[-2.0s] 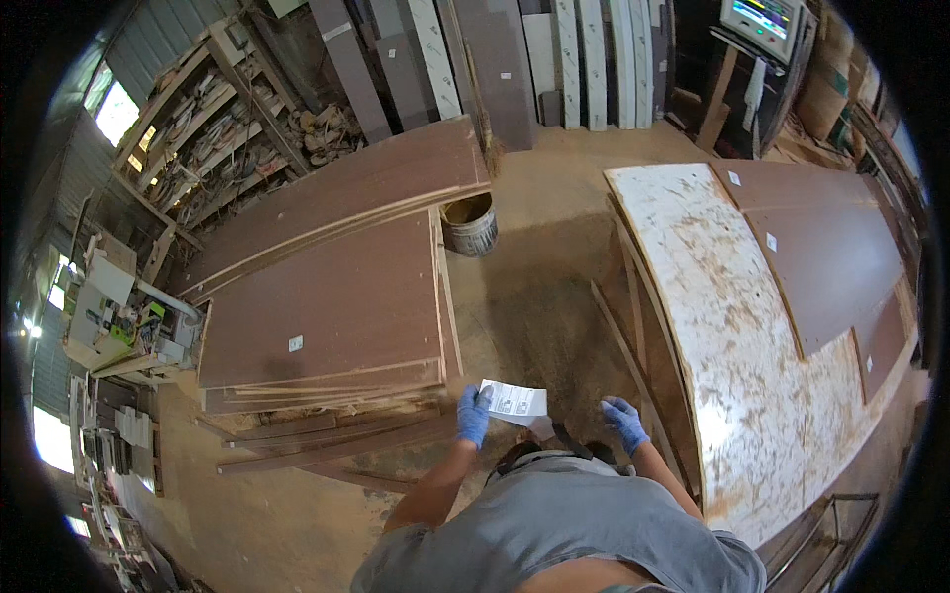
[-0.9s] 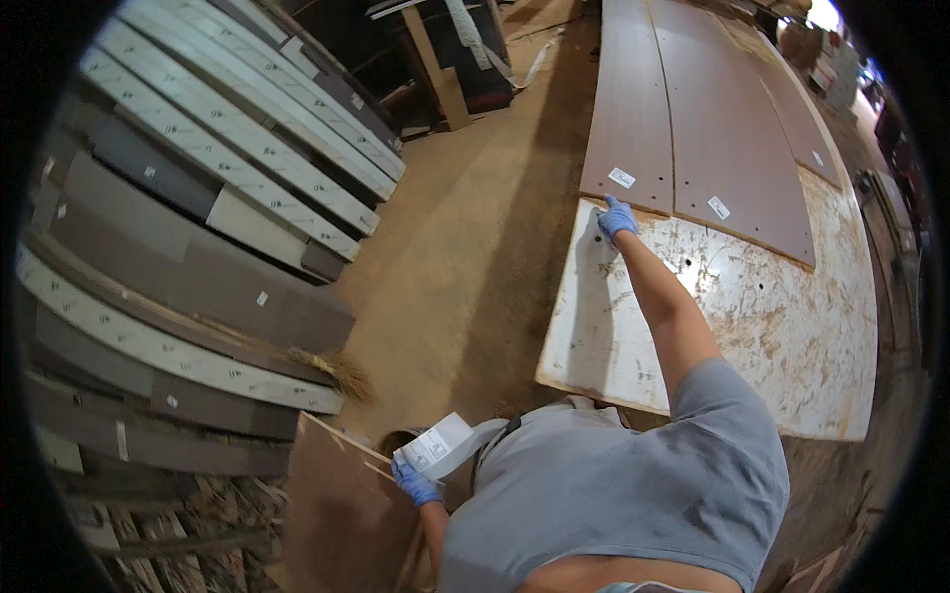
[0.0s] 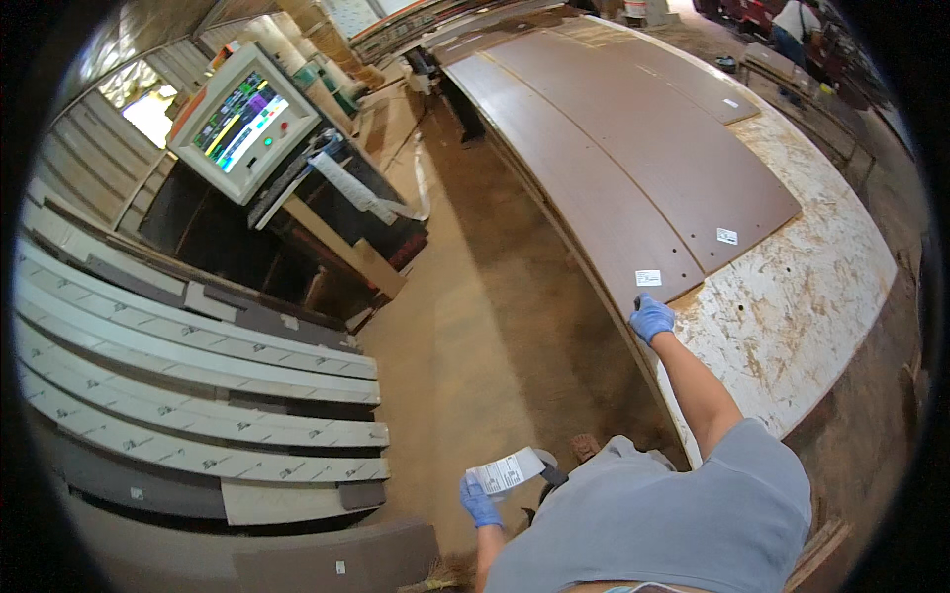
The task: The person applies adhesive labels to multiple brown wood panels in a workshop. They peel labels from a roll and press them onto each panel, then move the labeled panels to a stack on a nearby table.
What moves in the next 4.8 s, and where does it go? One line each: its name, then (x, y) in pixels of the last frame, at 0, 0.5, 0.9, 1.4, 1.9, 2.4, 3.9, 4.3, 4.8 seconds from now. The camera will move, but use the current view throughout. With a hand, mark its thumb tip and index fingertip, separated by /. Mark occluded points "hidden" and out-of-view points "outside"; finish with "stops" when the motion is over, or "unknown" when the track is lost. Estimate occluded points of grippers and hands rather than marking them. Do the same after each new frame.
white strip of adhesive labels: (506, 471) (532, 398) (565, 377) (595, 325) (607, 305) (538, 312) outside (480, 527) (487, 525)
long narrow brown panel: (557, 160) (585, 216) (673, 309) (722, 420) (694, 376) (622, 471) outside outside outside
left hand: (468, 475)/(477, 475) (515, 377)/(520, 381) (561, 346)/(567, 349) (591, 280)/(607, 301) (610, 316)/(613, 309) (565, 288)/(570, 308) outside (506, 522)/(511, 507) (510, 539)/(511, 528)
right hand: (637, 313)/(643, 301) (704, 435)/(707, 427) (705, 558)/(704, 562) (703, 470)/(690, 461) (709, 527)/(711, 518) outside outside outside outside

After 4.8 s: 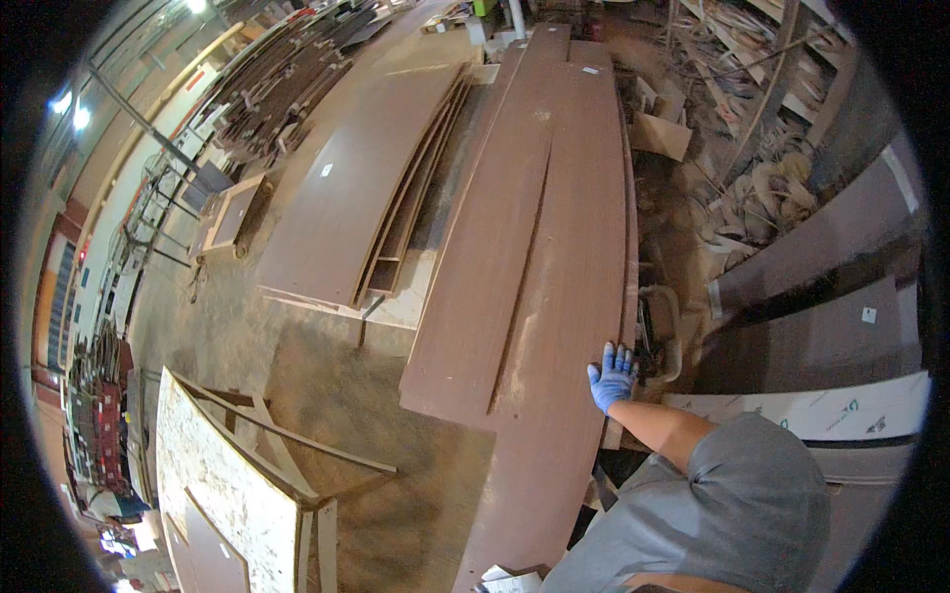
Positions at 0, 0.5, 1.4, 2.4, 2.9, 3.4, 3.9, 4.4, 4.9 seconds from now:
white strip of adhesive labels: (509, 581) (532, 538) (533, 533) outside outside outside outside outside outside
long narrow brown panel: (572, 282) (558, 295) (524, 360) (431, 370) stops
large wide brown panel: (212, 551) (212, 551) (212, 551) outside outside outside outside outside (304, 571)
left hand: (500, 559)/(499, 559) (501, 532)/(504, 532) (500, 537)/(496, 535) outside outside outside outside outside outside
right hand: (591, 367)/(613, 344) (595, 317)/(614, 292) (484, 425)/(477, 404) (251, 559)/(250, 557) (250, 553)/(252, 550) outside outside (320, 541)/(333, 536) (484, 408)/(485, 401)

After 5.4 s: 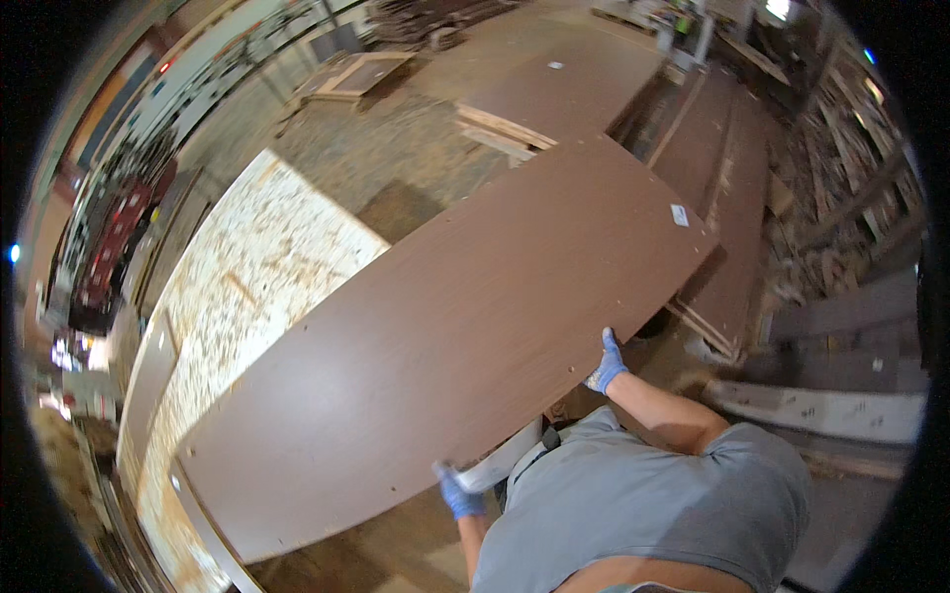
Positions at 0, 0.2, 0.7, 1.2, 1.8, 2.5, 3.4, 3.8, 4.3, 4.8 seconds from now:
white strip of adhesive labels: (497, 463) (402, 516) (389, 521) (506, 433) (539, 387) (344, 497) (288, 546) (306, 521) outside (320, 571)
large wide brown panel: (460, 334) (457, 333) (491, 327) (455, 326) (470, 296) (433, 300) (371, 337) stops
short narrow brown panel: (208, 534) (208, 534) (208, 534) (208, 534) (208, 534) (253, 439) (215, 481) (195, 485) stops
tiny wood scrap: (258, 298) (258, 298) (258, 298) (258, 298) (258, 298) (258, 298) (258, 298) (246, 370) (357, 548) hidden
left hand: (432, 467)/(446, 456) (345, 512)/(366, 497) (355, 505)/(382, 500) (449, 437)/(469, 431) (489, 377)/(498, 381) (306, 526)/(315, 493) (281, 544)/(277, 535) (268, 539)/(271, 530) outside (286, 582)/(289, 573)
right hand: (607, 326)/(581, 332) (612, 334)/(590, 340) (658, 337)/(644, 350) (727, 270)/(720, 285) (662, 289)/(642, 297) (553, 341)/(536, 352) (281, 312)/(280, 288) (260, 373)/(263, 370) (370, 546)/(370, 540) (346, 447)/(347, 447)

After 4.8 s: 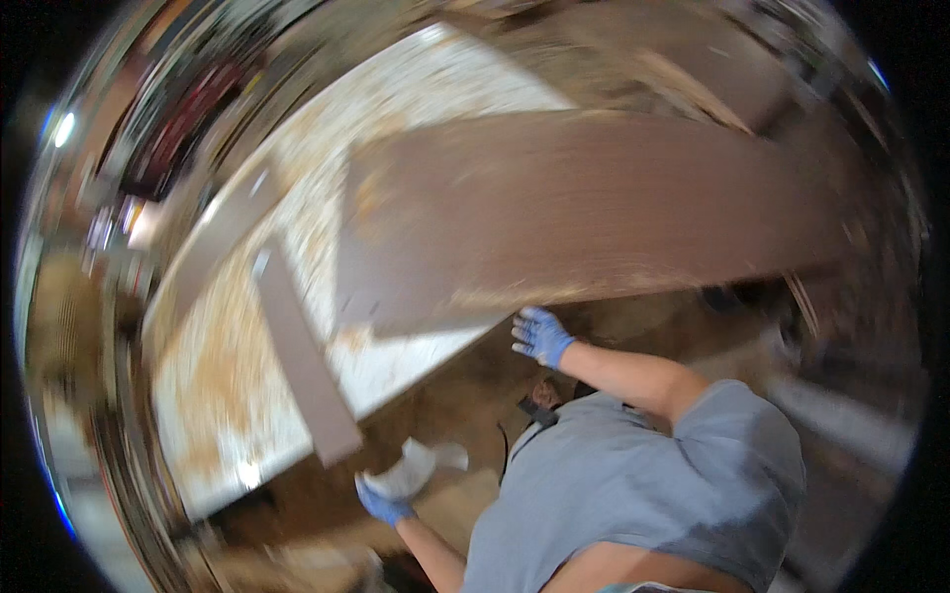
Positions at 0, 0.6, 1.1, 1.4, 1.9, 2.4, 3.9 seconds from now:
white strip of adhesive labels: (408, 470) (458, 447) (499, 425) (645, 426) (707, 372) (715, 331) (723, 401)
large wide brown panel: (579, 208) (651, 231) (735, 254) (786, 253) (818, 240) (819, 223) (864, 248)
left hand: (358, 481)/(362, 470) (351, 359)/(358, 361) (511, 408)/(504, 407) (656, 380)/(660, 387) (720, 330)/(710, 338) (723, 328)/(714, 335) (702, 413)/(688, 419)
right hand: (521, 313)/(515, 316) (607, 320)/(593, 322) (730, 340)/(718, 344) (799, 317)/(793, 325) (760, 390)/(746, 393) (759, 374)/(756, 385) (719, 379)/(705, 393)

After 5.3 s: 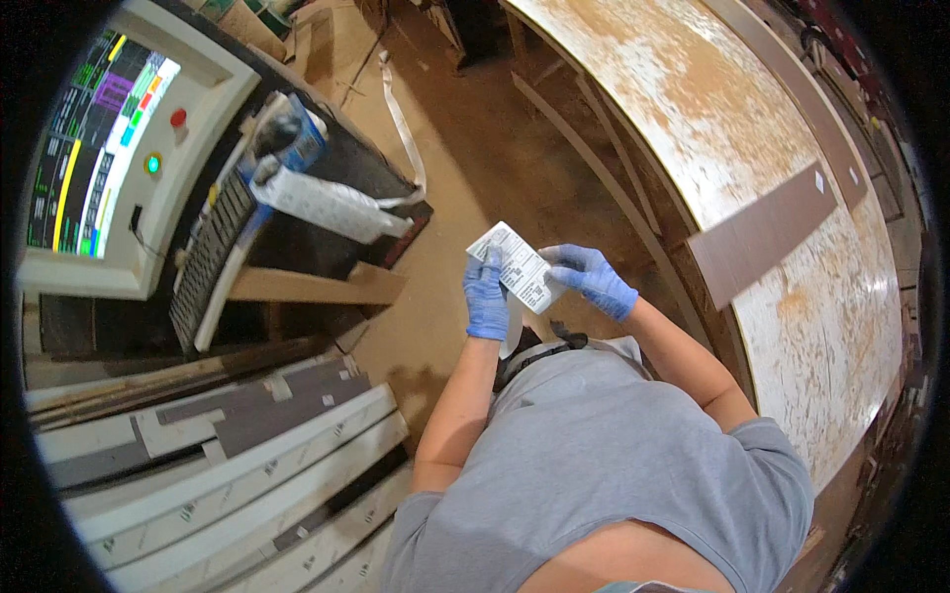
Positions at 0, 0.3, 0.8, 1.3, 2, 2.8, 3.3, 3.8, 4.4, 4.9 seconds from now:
white strip of adhesive labels: (515, 267) (455, 169) (443, 41) (414, 6) outside outside outside outside outside outside
left hand: (494, 251)/(499, 243) (426, 157)/(424, 152) (429, 41)/(426, 43) (407, 6)/(408, 9) outside outside outside outside outside outside
right hand: (552, 273)/(542, 255) (508, 181)/(502, 175) (480, 33)/(473, 29) (430, 4)/(423, 1) outside outside outside outside outside outside

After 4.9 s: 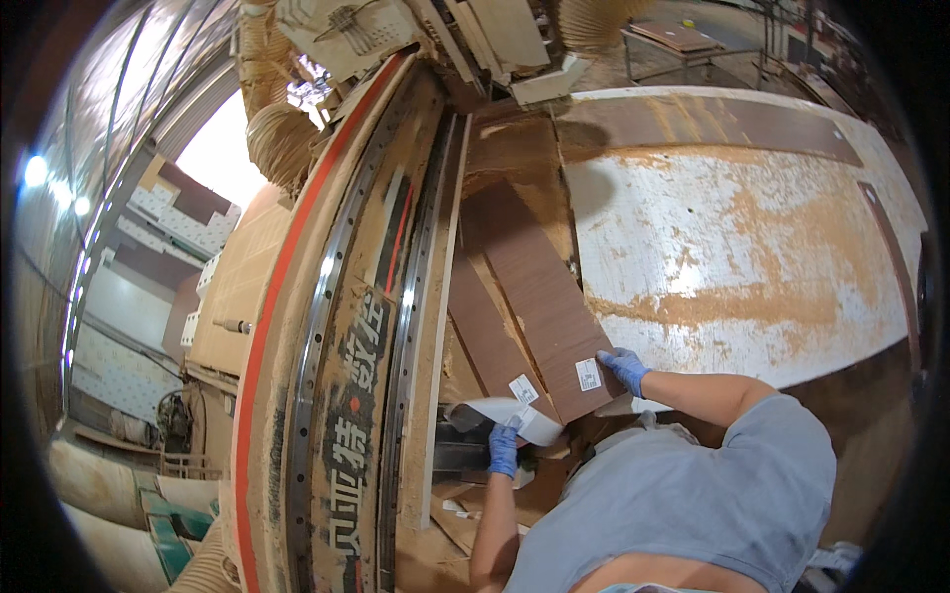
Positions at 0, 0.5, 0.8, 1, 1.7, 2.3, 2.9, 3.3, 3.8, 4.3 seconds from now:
white strip of adhesive labels: (508, 418) (544, 422) (623, 370) (649, 351) (632, 322) (643, 330) (644, 326) (719, 265) (710, 300) (657, 327)
medium brown panel: (542, 294) (616, 300) (682, 274) (715, 264) (747, 257) stops
slim brown panel: (482, 326) (549, 311) (638, 294) (687, 290) (726, 267) stops
small rectangular brown board: hidden hidden hidden hidden hidden (443, 229) (564, 217) (646, 233) (712, 250) (712, 250)
left hand: (514, 417)/(514, 415) (556, 425)/(553, 418) (638, 379)/(632, 376) (668, 368)/(657, 353) (618, 325)/(612, 323) (456, 253)/(417, 248) (568, 254)/(537, 234) (646, 276)/(616, 254) (700, 286)/(703, 294) (634, 324)/(631, 321)
right hand: (597, 354)/(598, 359) (671, 370)/(672, 373) (720, 352)/(719, 354) (752, 341)/(751, 344) (648, 320)/(643, 321) (668, 329)/(665, 325) (667, 321)/(664, 319) (729, 267)/(733, 254) (713, 319)/(724, 290) (684, 326)/(683, 319)

